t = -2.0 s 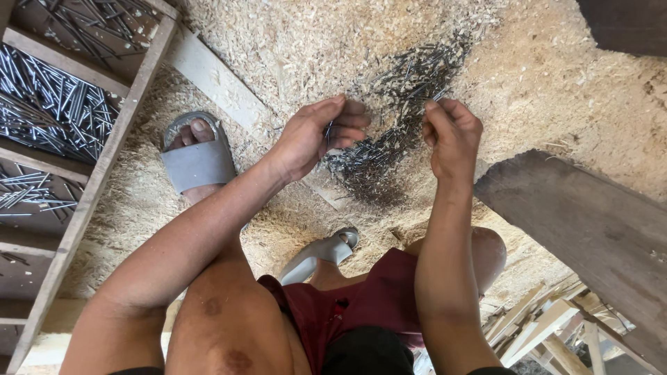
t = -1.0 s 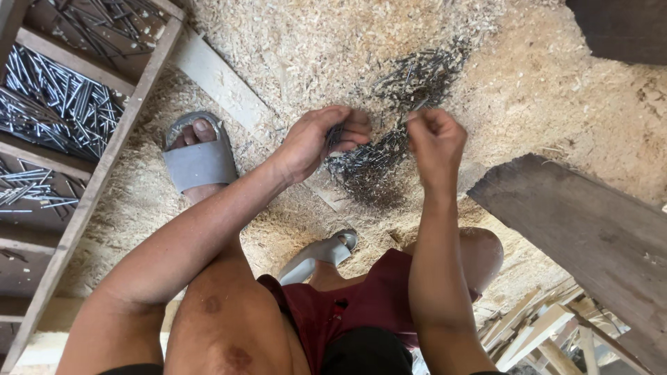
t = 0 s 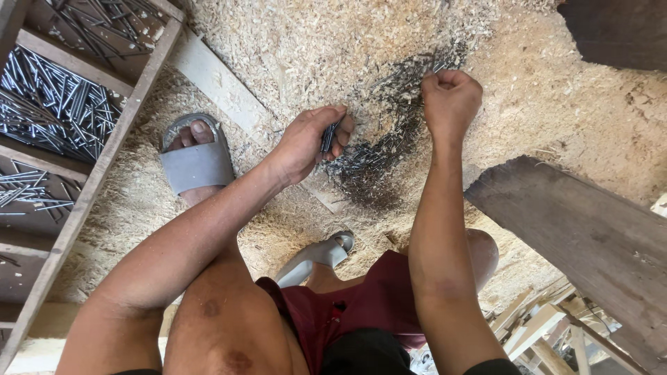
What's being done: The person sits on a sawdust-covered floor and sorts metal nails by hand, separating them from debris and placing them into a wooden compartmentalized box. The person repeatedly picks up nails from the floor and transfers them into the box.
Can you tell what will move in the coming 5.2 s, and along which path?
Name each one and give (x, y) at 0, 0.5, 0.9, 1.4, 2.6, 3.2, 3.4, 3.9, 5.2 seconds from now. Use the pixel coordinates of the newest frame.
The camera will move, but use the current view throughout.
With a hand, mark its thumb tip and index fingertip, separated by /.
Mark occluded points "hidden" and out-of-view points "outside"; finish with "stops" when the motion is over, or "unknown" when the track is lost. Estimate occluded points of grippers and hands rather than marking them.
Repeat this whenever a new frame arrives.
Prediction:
bunch of steel nails: (329, 136) (335, 148) (335, 130) (336, 149) (335, 141) (335, 141) (336, 140) (341, 146) hidden
single steel nail: (437, 70) (399, 113) (358, 126) hidden hidden hidden hidden hidden hidden
left hand: (339, 110)/(350, 129) (355, 117)/(367, 127) (358, 126)/(363, 125) (353, 124)/(363, 123) (344, 109)/(357, 130) (345, 110)/(359, 129) (344, 110)/(359, 130) (359, 116)/(375, 124) (382, 110)/(378, 118)
right hand: (428, 74)/(429, 80) (395, 134)/(397, 138) (376, 144)/(375, 145) (381, 129)/(379, 143) (430, 80)/(433, 79) (415, 104)/(416, 94) (413, 105)/(412, 94) (424, 109)/(427, 105) (382, 159)/(378, 160)

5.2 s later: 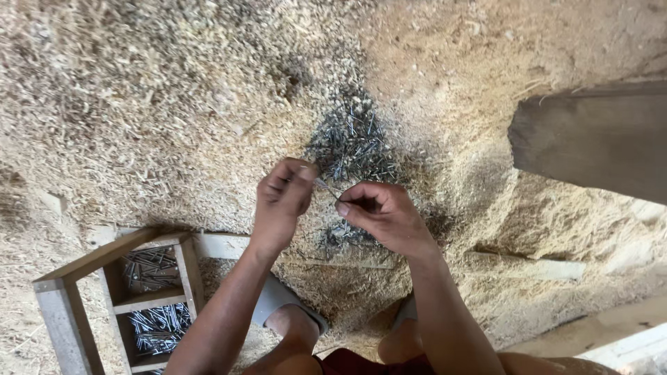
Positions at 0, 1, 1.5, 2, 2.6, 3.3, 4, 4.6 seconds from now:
bunch of steel nails: hidden hidden hidden hidden (319, 187) (297, 191) (275, 194) (229, 244)
left hand: (311, 174)/(316, 179) (293, 172)/(304, 188) (329, 166)/(320, 167) (329, 162)/(327, 160) (350, 192)/(355, 191) (328, 177)/(329, 167) (261, 161)/(290, 165) (217, 211)/(232, 232)
right hand: (345, 207)/(345, 209) (372, 143)/(376, 145) (344, 172)/(351, 175) (373, 161)/(371, 164) (364, 195)/(361, 180) (341, 170)/(329, 175) (317, 177)/(317, 177) (315, 209)/(305, 201)

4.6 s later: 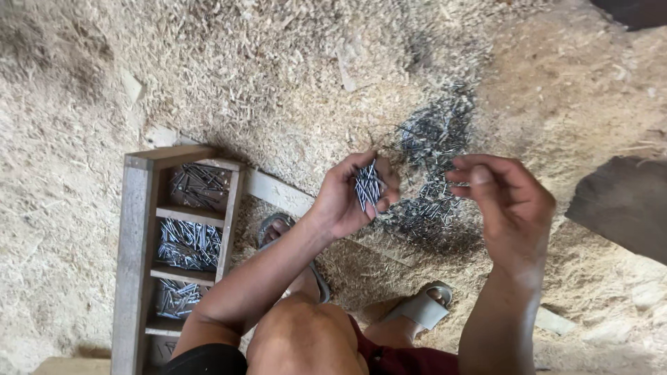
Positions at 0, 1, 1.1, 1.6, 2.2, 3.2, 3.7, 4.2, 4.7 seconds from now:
clump of nails and wood shavings: (438, 127) (438, 127) (438, 127) (438, 127) (487, 107) (482, 99) (485, 100) (516, 48) (605, 14)
left hand: (364, 155)/(375, 175) (180, 241)/(167, 220) (167, 234)/(173, 232) (407, 169)/(402, 123) (458, 141)/(464, 80) (467, 145)/(463, 79) (467, 133)/(473, 76) (498, 87)/(510, 21) (584, 65)/outside
right hand: (473, 170)/(462, 162) (311, 217)/(307, 217) (315, 224)/(312, 223) (493, 140)/(532, 98) (496, 131)/(536, 66) (477, 139)/(509, 64) (485, 132)/(506, 66) (518, 89)/(535, 25) (592, 56)/outside

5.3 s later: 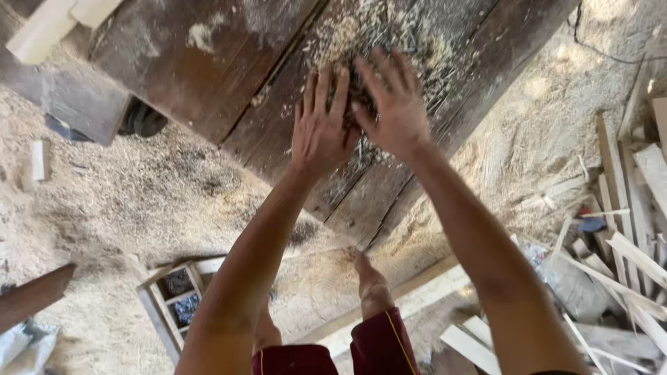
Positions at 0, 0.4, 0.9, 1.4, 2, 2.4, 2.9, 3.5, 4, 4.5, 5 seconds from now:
clump of nails and wood shavings: (370, 73) (369, 62) (351, 54) (371, 98) (360, 132) (400, 114) (439, 132) (338, 164) (336, 188) (334, 178) (357, 163)
left hand: (355, 116)/(337, 72) (369, 136)/(354, 86) (347, 93)/(331, 44) (353, 189)/(348, 149) (339, 154)/(337, 116) (269, 75)/(247, 40) (288, 65)/(273, 66) (321, 226)/(308, 171) (296, 224)/(293, 195) (316, 244)/(303, 195) (301, 280)/(258, 240)
right hand: (358, 103)/(363, 59) (378, 54)/(374, 28) (352, 85)/(347, 40) (366, 189)/(369, 158) (361, 151)/(365, 110) (357, 137)/(364, 96) (315, 230)/(300, 196) (324, 238)/(340, 203) (343, 216)/(340, 188) (322, 231)/(323, 197) (353, 230)/(374, 185)

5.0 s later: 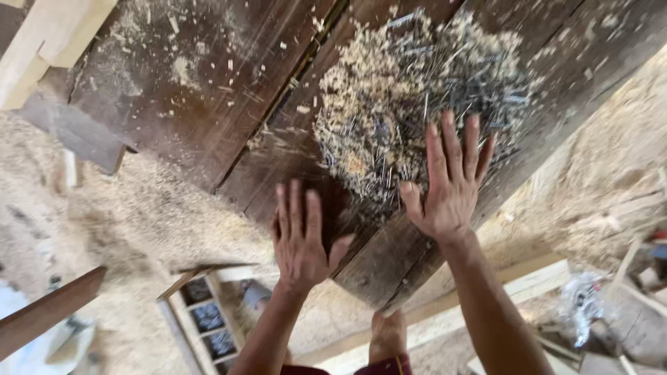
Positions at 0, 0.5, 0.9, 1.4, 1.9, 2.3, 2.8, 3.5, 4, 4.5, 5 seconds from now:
clump of nails and wood shavings: (417, 104) (393, 129) (400, 115) (419, 102) (420, 85) (437, 112) (506, 158) stops
left hand: (347, 238)/(304, 190) (365, 214)/(337, 181) (378, 209)/(327, 156) (376, 209)/(332, 154) (378, 210)/(335, 148) (412, 212)/(382, 144) (460, 256)/(439, 180) (299, 275)/(294, 270) (329, 184)/(333, 187) (328, 188)/(330, 182) (309, 195)/(311, 192)
right hand: (409, 181)/(436, 129) (361, 195)/(373, 155) (371, 186)/(387, 144) (353, 160)/(373, 105) (379, 177)/(392, 113) (406, 129)/(437, 80) (592, 308)/(603, 288) (446, 346)/(448, 337) (343, 254)/(339, 250) (343, 216)/(346, 216) (335, 204)/(329, 192)

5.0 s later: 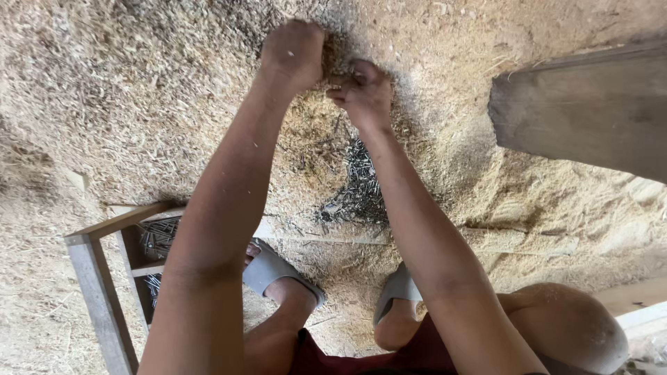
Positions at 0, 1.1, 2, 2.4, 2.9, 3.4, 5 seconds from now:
handful of sawdust and nails: hidden hidden (303, 96) (290, 105) (288, 115) (280, 114) hidden
left hand: (297, 60)/(302, 53) (349, 55)/outside (248, 101)/(248, 100) (259, 95)/(255, 99) (231, 98)/(231, 96) (255, 132)/(246, 96) outside
right hand: (347, 82)/(340, 56) outside (382, 22)/outside (297, 85)/(291, 69) (318, 120)/(320, 88) (295, 134)/(282, 89) outside

